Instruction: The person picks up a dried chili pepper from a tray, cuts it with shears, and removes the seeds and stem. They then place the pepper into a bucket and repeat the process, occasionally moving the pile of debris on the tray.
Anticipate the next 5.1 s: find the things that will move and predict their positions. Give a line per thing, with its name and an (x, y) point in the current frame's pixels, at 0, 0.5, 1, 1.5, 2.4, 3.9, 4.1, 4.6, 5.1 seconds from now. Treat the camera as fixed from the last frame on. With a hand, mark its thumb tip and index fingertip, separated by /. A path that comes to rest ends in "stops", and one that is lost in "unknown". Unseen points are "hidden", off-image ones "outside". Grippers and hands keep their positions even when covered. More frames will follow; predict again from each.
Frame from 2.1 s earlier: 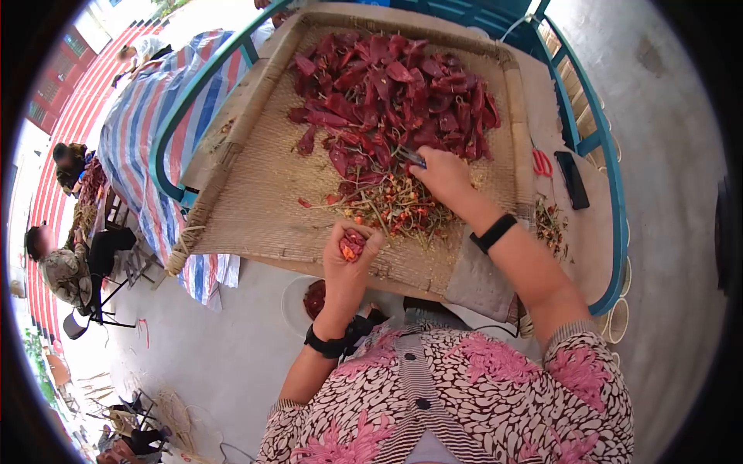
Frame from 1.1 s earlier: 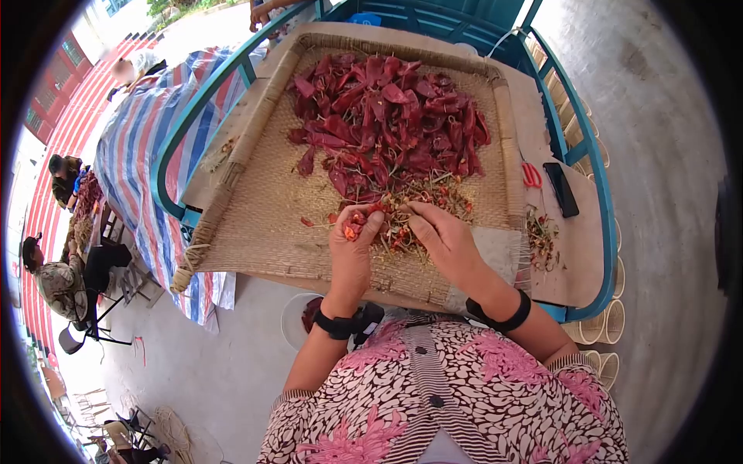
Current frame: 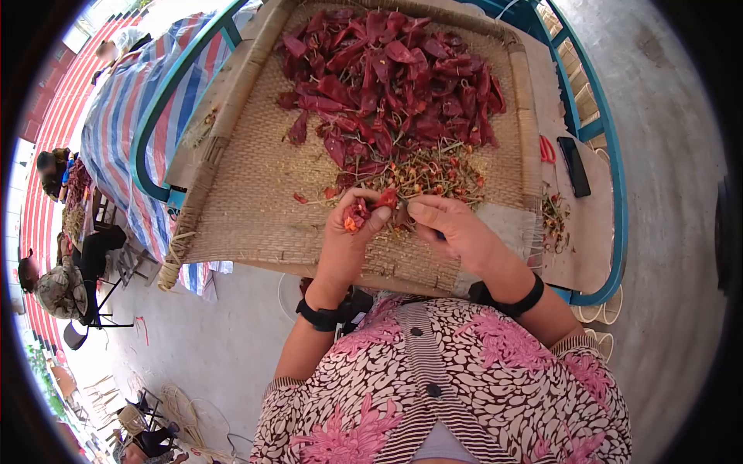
blue-handled shears: (418, 220) (422, 222) (432, 250) (432, 256) (464, 205) (428, 175) (451, 184) (474, 194) (423, 195)
bunch of trimmed red chili peppers: (356, 215) (364, 222) (371, 226) (382, 227) (385, 262) (337, 212) (369, 214) (340, 215) (359, 219)
broad dried red chili pepper: hidden hidden hidden hidden hidden (381, 173) (396, 190) (362, 196) hidden
left hand: (388, 209)/(383, 198) (391, 219)/(385, 211) (398, 226)/(391, 220) (400, 231)/(403, 219) (406, 260)/(400, 256) (363, 205)/(359, 200) (398, 209)/(392, 202) (372, 205)/(355, 212) (387, 221)/(383, 199)
right hand: (414, 207)/(398, 218) (411, 234)/(412, 213) (425, 227)/(413, 242) (438, 236)/(416, 255) (455, 206)/(447, 205) (422, 191)/(431, 178) (433, 194)/(432, 190) (457, 198)/(456, 195) (413, 206)/(398, 204)

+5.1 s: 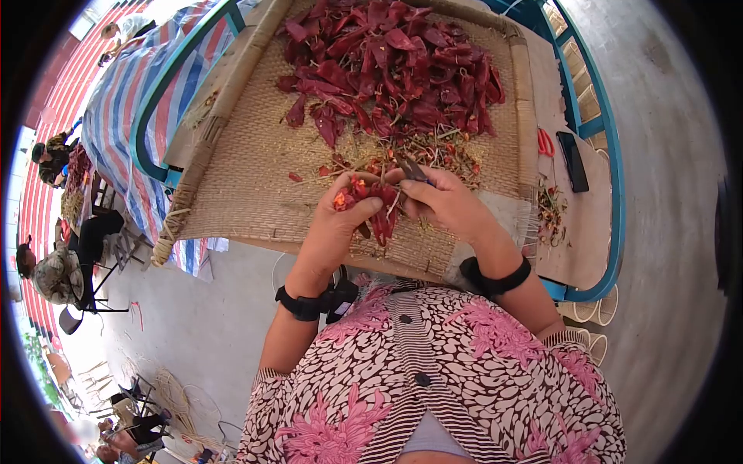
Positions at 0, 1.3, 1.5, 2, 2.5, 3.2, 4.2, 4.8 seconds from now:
blue-handled shears: (416, 175) (420, 202) (419, 202) (420, 205) (411, 216) (420, 210) (402, 211) (420, 237)
bunch of trimmed red chili peppers: (351, 196) (345, 204) (348, 206) (361, 212) (362, 218) (360, 218) (355, 215) (363, 210)
left hand: (379, 199)/(375, 177) (380, 202)/(366, 186) (383, 206)/(370, 188) (390, 209)/(382, 197) (398, 211)/(387, 203) (389, 212)/(384, 202) (387, 209)/(378, 197) (382, 212)/(384, 206)
right hand: (405, 186)/(391, 184) (414, 211)/(418, 192) (415, 214)/(418, 193) (416, 214)/(419, 199) (417, 208)/(402, 224) (412, 218)/(413, 216) (409, 213)/(401, 214) (423, 215)/(407, 236)

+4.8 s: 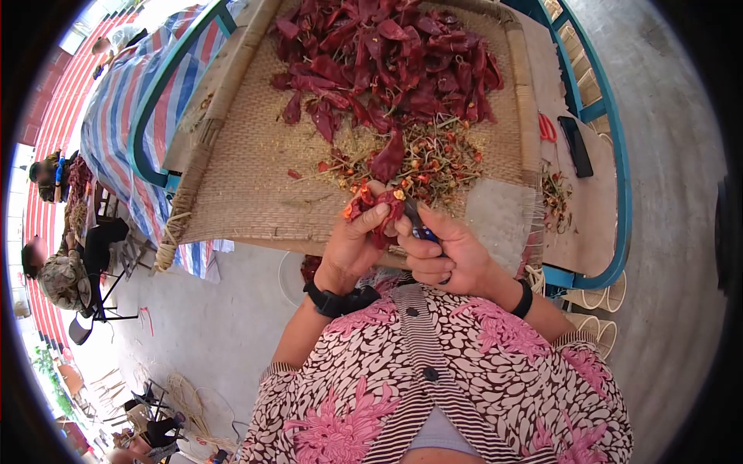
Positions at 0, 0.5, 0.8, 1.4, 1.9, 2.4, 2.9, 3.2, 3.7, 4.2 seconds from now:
blue-handled shears: (421, 229) (442, 187) (444, 193) (448, 174) (413, 178) (400, 186) (401, 193) (394, 198) (384, 205) (404, 206)
bunch of trimmed red chili peppers: (362, 204) (347, 190) (368, 163) (365, 193) (355, 197) (337, 207) (353, 223) (353, 225) (351, 228) (359, 226)
broad dried red chili pepper: (389, 157) (389, 157) (392, 145) (382, 162) (393, 174) (360, 184) (366, 192) (367, 198) (366, 203) (373, 211)
left hand: (381, 205)/(384, 198) (376, 189)/(363, 175) (379, 174)/(368, 159) (358, 190)/(361, 170) (386, 191)/(367, 173) (364, 196)/(344, 190) (361, 207)/(353, 202) (363, 209)/(354, 205) (367, 215)/(356, 204) (368, 217)/(367, 199)
right hand: (424, 206)/(408, 228) (434, 195)/(447, 179) (441, 197)/(451, 174) (434, 184)/(437, 141) (386, 190)/(390, 160) (394, 193)/(396, 171) (403, 205)/(403, 187) (399, 209)/(400, 190) (391, 202)/(384, 211) (406, 216)/(407, 198)

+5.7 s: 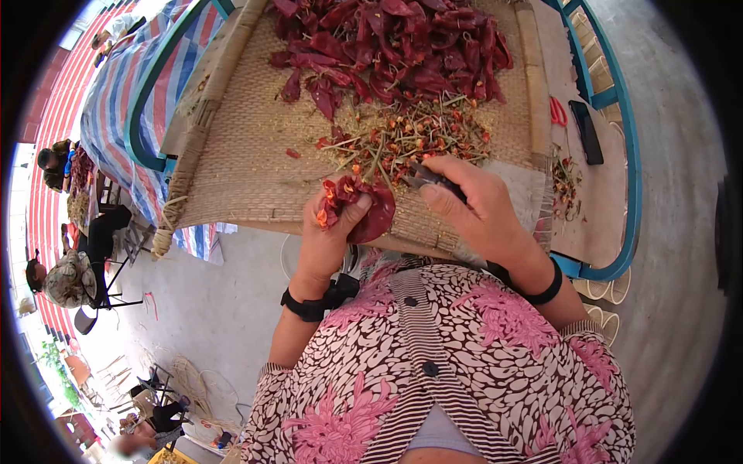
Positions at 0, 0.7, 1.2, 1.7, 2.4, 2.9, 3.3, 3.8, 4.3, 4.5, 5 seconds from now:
blue-handled shears: (437, 181) (419, 208) (419, 218) (411, 209) (458, 179) (460, 184) (452, 191) (444, 174) (444, 169) (447, 170) (417, 196)
bunch of trimmed red chili peppers: (348, 205) (357, 218) (362, 224) (363, 217) (368, 224) (275, 278) (321, 258) stops
broad dried red chili pepper: (376, 216) (378, 235) (377, 244) hidden hidden hidden hidden hidden hidden hidden hidden
plump dried red chili pepper: (323, 96) (323, 96) (323, 96) (323, 96) (323, 96) (323, 96) (323, 96) (323, 96) (323, 89) (335, 105) (349, 172)
left hand: (367, 198)/(365, 190) (377, 212)/(378, 209) (375, 227)/(383, 210) (383, 212)/(382, 201) (391, 227)/(389, 212) (288, 285)/(283, 262) (306, 272)/(286, 263) (297, 216)/(290, 175) (330, 118)/(327, 100) (326, 114)/(322, 107) (355, 187)/(352, 154)
right hand: (424, 197)/(427, 173) (411, 221)/(406, 194) (414, 233)/(403, 207) (414, 221)/(413, 200) (466, 152)/(437, 171) (461, 169)/(443, 178) (449, 175)/(432, 183) (428, 171)/(423, 172) (428, 180)/(416, 181) (430, 180)/(419, 183) (407, 208)/(411, 176)

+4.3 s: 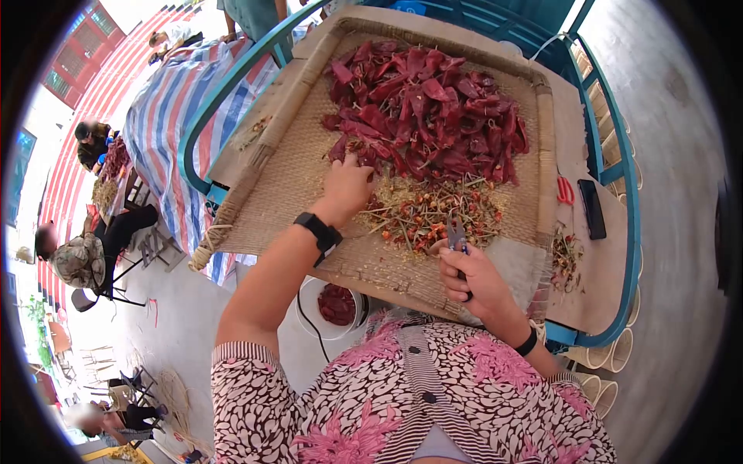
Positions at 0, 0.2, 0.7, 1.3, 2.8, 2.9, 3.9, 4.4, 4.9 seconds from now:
blue-handled shears: (459, 242) (460, 244) (436, 262) (467, 264) (478, 267) (486, 268) (470, 241) (471, 243) (469, 248)
plump dried red chili pepper: (367, 159) (376, 175) (385, 236) (427, 251) (452, 256) (452, 259) (375, 220) (308, 143) (342, 169)
slim pointed dried red chili pepper: (338, 148) (338, 148) (338, 148) (338, 148) (338, 148) (338, 148) (338, 148) (338, 148) (352, 178)
left hand: (370, 185)/(369, 169) (367, 182)/(364, 175) (389, 249)/(390, 222) (435, 256)/(434, 245) (446, 259)/(452, 251) (445, 254)/(454, 249) (382, 211)/(379, 209) (308, 148)/(308, 139) (345, 174)/(350, 162)
right hand: (445, 250)/(435, 250) (447, 250)/(437, 252) (427, 270)/(432, 246) (468, 275)/(465, 258) (489, 278)/(470, 272) (478, 279)/(473, 260) (473, 224)/(464, 234) (463, 237)/(450, 236) (461, 249)/(448, 251)

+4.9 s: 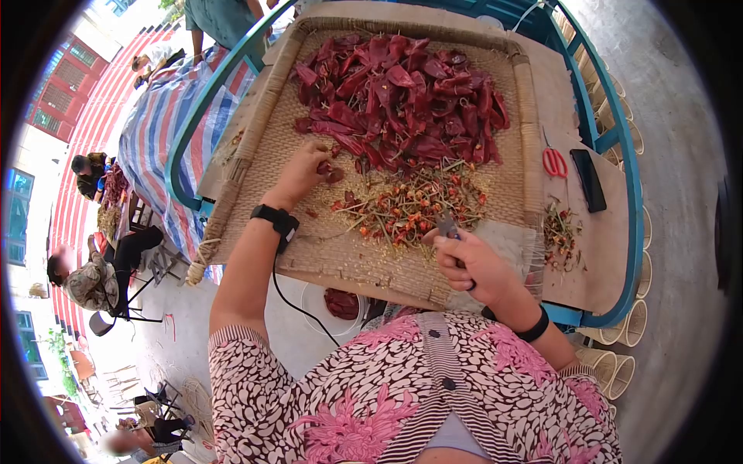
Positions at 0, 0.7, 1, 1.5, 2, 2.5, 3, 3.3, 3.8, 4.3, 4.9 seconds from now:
blue-handled shears: (450, 235) (432, 241) (418, 240) (419, 240) (420, 239) (425, 247) (422, 264) (420, 265) (448, 230) (445, 238) (457, 243)
plump dried red chili pepper: (323, 168) (340, 200) (349, 223) (362, 240) (373, 248) (375, 246) (370, 248) (375, 248) (343, 215) (382, 143) (379, 156)
slim pointed dried red chili pepper: (334, 175) (360, 221) (378, 246) (392, 264) (399, 265) (403, 259) (391, 268) (383, 271) hidden hidden hidden
dark dried red chili pepper: hidden hidden hidden hidden hidden hidden hidden hidden hidden (392, 147) (417, 160)
left hand: (327, 173)/(330, 160) (353, 213)/(356, 202) (372, 228)/(371, 218) (387, 238)/(384, 227) (397, 241)/(392, 230) (399, 245)/(397, 234) (394, 246)/(393, 241) (394, 249)/(393, 246) (360, 222)/(350, 211) (378, 149)/(384, 135) (390, 162)/(391, 146)
right hand: (441, 238)/(430, 241) (424, 246)/(426, 228) (413, 250)/(416, 222) (414, 249)/(418, 223) (419, 252)/(423, 229) (435, 240)/(418, 251) (429, 247)/(416, 268) (424, 248)/(409, 264) (448, 211)/(442, 228) (448, 219)/(425, 229) (457, 224)/(441, 228)

